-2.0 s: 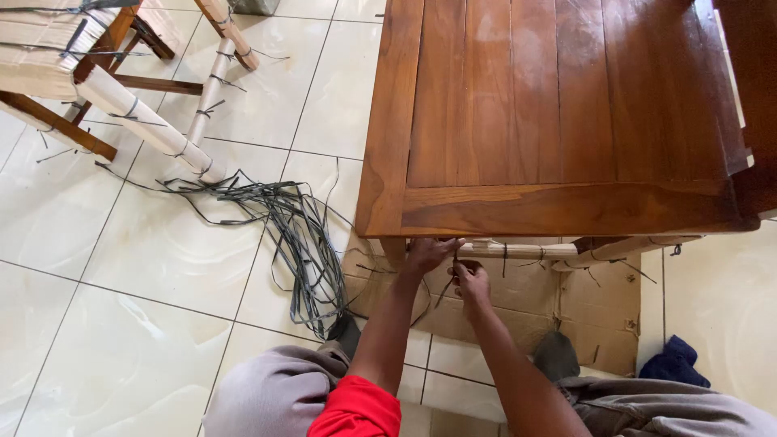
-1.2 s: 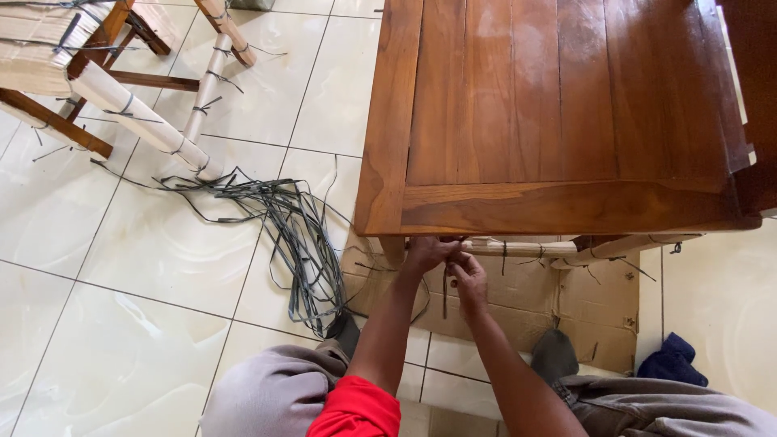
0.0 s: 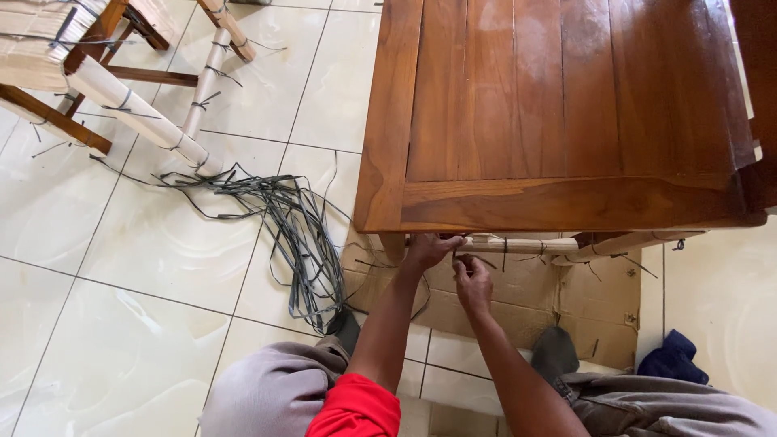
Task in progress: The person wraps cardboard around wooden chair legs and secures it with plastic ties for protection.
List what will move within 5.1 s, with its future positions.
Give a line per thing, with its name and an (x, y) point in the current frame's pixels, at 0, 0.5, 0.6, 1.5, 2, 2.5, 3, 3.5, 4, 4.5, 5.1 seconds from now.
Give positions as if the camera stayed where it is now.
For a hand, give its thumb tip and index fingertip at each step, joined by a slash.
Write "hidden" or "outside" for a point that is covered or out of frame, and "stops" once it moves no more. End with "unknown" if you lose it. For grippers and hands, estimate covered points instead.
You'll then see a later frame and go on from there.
left hand: (471, 235)/(449, 245) (447, 247)/(459, 237) (457, 243)/(458, 236) (465, 242)/(457, 229) (457, 246)/(453, 235) (461, 240)/(450, 223) (460, 253)/(461, 233) (469, 242)/(456, 251) (461, 246)/(456, 235) (460, 249)/(457, 247) (467, 245)/(452, 249)
right hand: (457, 263)/(456, 260) (462, 255)/(462, 252) (461, 255)/(461, 253) (460, 254)/(460, 251) (459, 251)/(459, 250) (460, 247)/(463, 250) (461, 248)/(461, 246) (462, 245)/(460, 247) (467, 240)/(474, 242) (463, 243)/(467, 245) (467, 242)/(467, 246)

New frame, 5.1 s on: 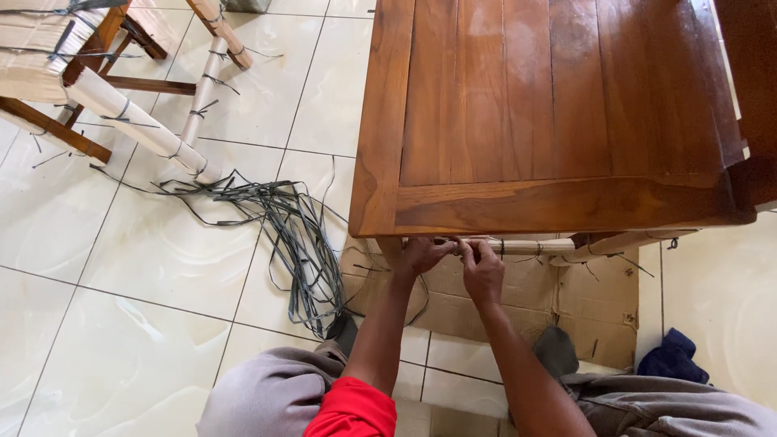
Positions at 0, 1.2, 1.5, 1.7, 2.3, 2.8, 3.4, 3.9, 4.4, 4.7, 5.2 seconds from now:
left hand: (463, 245)/(449, 250) (444, 244)/(450, 231) (445, 236)/(442, 241) (440, 238)/(439, 242) (463, 241)/(457, 240) (455, 245)/(443, 248) stops
right hand: (463, 242)/(463, 246) (467, 243)/(464, 246) (466, 256)/(462, 258) (466, 259)/(461, 260) (459, 251)/(454, 244) (460, 242)/(459, 245) (460, 242)/(462, 242) (462, 244)/(464, 244) (464, 244)/(464, 240) (458, 248)/(457, 244) (459, 249)/(459, 244)

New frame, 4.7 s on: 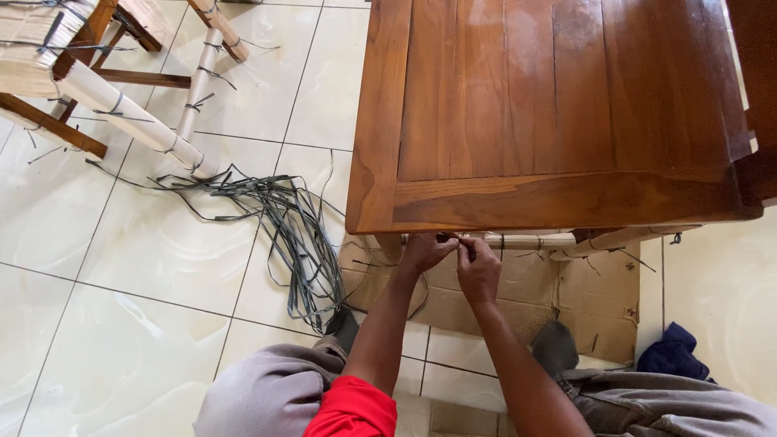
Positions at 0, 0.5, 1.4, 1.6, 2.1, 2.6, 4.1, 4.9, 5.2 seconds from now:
left hand: (458, 246)/(449, 237) (461, 245)/(447, 241) (460, 239)/(442, 249) (458, 247)/(449, 240) (457, 243)/(447, 237) (459, 241)/(446, 235) (452, 240)/(441, 223) (452, 241)/(457, 235) (453, 268)/(448, 235)
right hand: (459, 246)/(458, 241) (461, 246)/(460, 241) (462, 246)/(460, 244) (463, 246)/(461, 244) (463, 245)/(461, 242) (462, 245)/(461, 243) (462, 247)/(460, 253) (456, 307)/(457, 306) (457, 306)/(460, 303)

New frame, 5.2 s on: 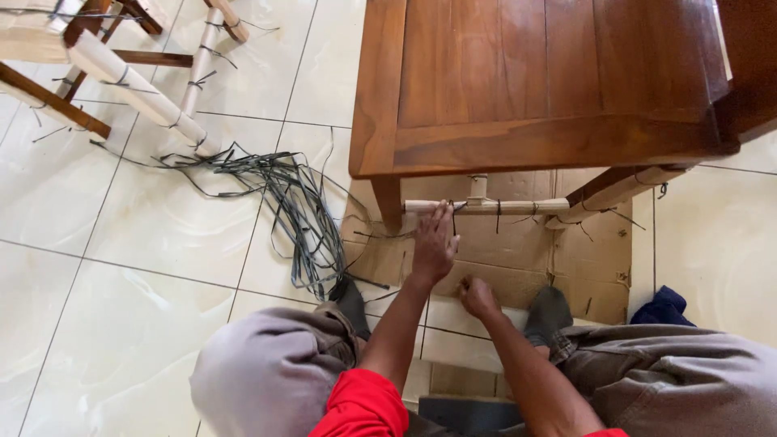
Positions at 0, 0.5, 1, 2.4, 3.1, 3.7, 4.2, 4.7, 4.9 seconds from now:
polished wooden chair: (540, 70) (540, 70) (540, 70) (540, 70) (540, 70) (549, 48) (574, 14) (606, 40) (605, 51)
short dark plastic tie: hidden (419, 246) (421, 250) (461, 253) (570, 188) (612, 95) (651, 34) (748, 28) (763, 39)
left hand: (456, 238)/(451, 206) (434, 289)/(428, 281) (427, 278)/(422, 266) (470, 253)/(463, 247) (368, 184)/(358, 177) (328, 142)/(360, 131) (402, 150)/(398, 142) (511, 200)/(500, 176) (522, 215)/(547, 205)
right hand: (460, 280)/(462, 278) (456, 285)/(456, 289) (457, 292)/(459, 291) (471, 267)/(467, 260) (609, 188)/(633, 182) (562, 119)/(565, 122) (629, 61)/(616, 67) outside/(776, 66) outside

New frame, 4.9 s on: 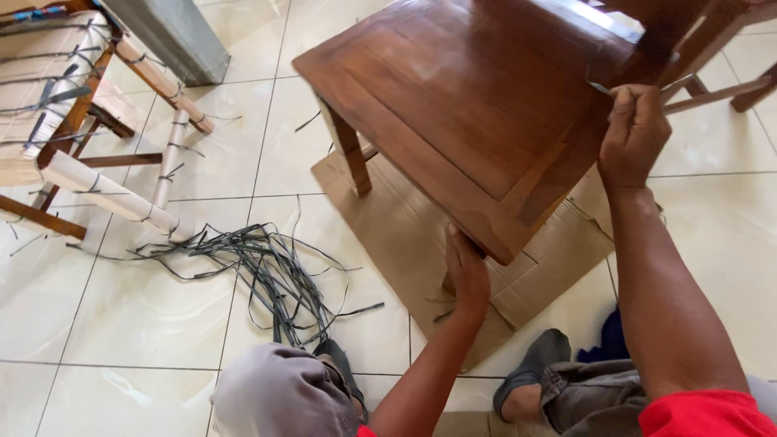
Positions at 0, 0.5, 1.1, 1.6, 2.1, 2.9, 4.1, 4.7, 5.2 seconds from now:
polished wooden chair: (492, 97) (477, 88) stops
short dark plastic tie: (591, 75) (605, 170) (560, 272) (593, 300) (599, 339) (651, 405) (710, 362) (524, 363) hidden
narrow cardboard strip: hidden hidden hidden outside outside outside outside (572, 321) (495, 296)
left hand: (453, 233)/(474, 222) (472, 269)/(452, 268) (529, 342)/(530, 337) (569, 386)/(560, 386) (556, 400)/(556, 397) (579, 419)/(583, 418) (575, 376)/(578, 381) (534, 290)/(546, 286) (448, 273)/(466, 277)
right hand: (626, 94)/(615, 95) (631, 165)/(659, 150) (569, 295)/(568, 303) (593, 325)/(587, 333) (596, 366)/(597, 368) (651, 429)/(656, 431) (707, 407)/(701, 398) (549, 318)/(532, 316) (511, 291)/(496, 285)

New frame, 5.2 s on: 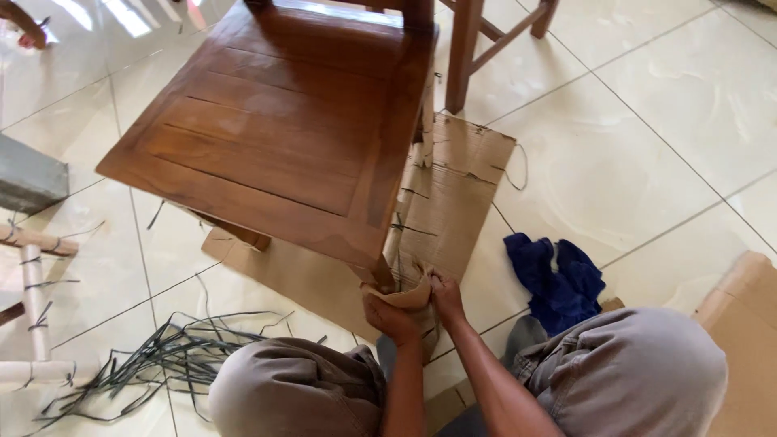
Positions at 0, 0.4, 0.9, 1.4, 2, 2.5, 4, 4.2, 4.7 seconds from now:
narrow cardboard strip: (403, 293) (373, 279) (367, 280) (364, 278) (365, 266) (366, 260) (318, 285) (312, 290) (338, 276)
left hand: (365, 286)/(384, 281) (337, 266)/(349, 261) (340, 250)/(356, 253) (355, 273)/(344, 243) (398, 255)/(358, 235) (397, 247)/(359, 233) (381, 272)/(356, 250) (382, 275)/(347, 245) (378, 276)/(348, 240)
right hand: (432, 272)/(419, 273) (413, 268)/(408, 268) (397, 256)/(396, 229) (369, 258)/(373, 251) (379, 239)/(378, 227) (397, 217)/(387, 215) (409, 285)/(423, 269) (422, 316)/(427, 305) (410, 244)/(411, 238)

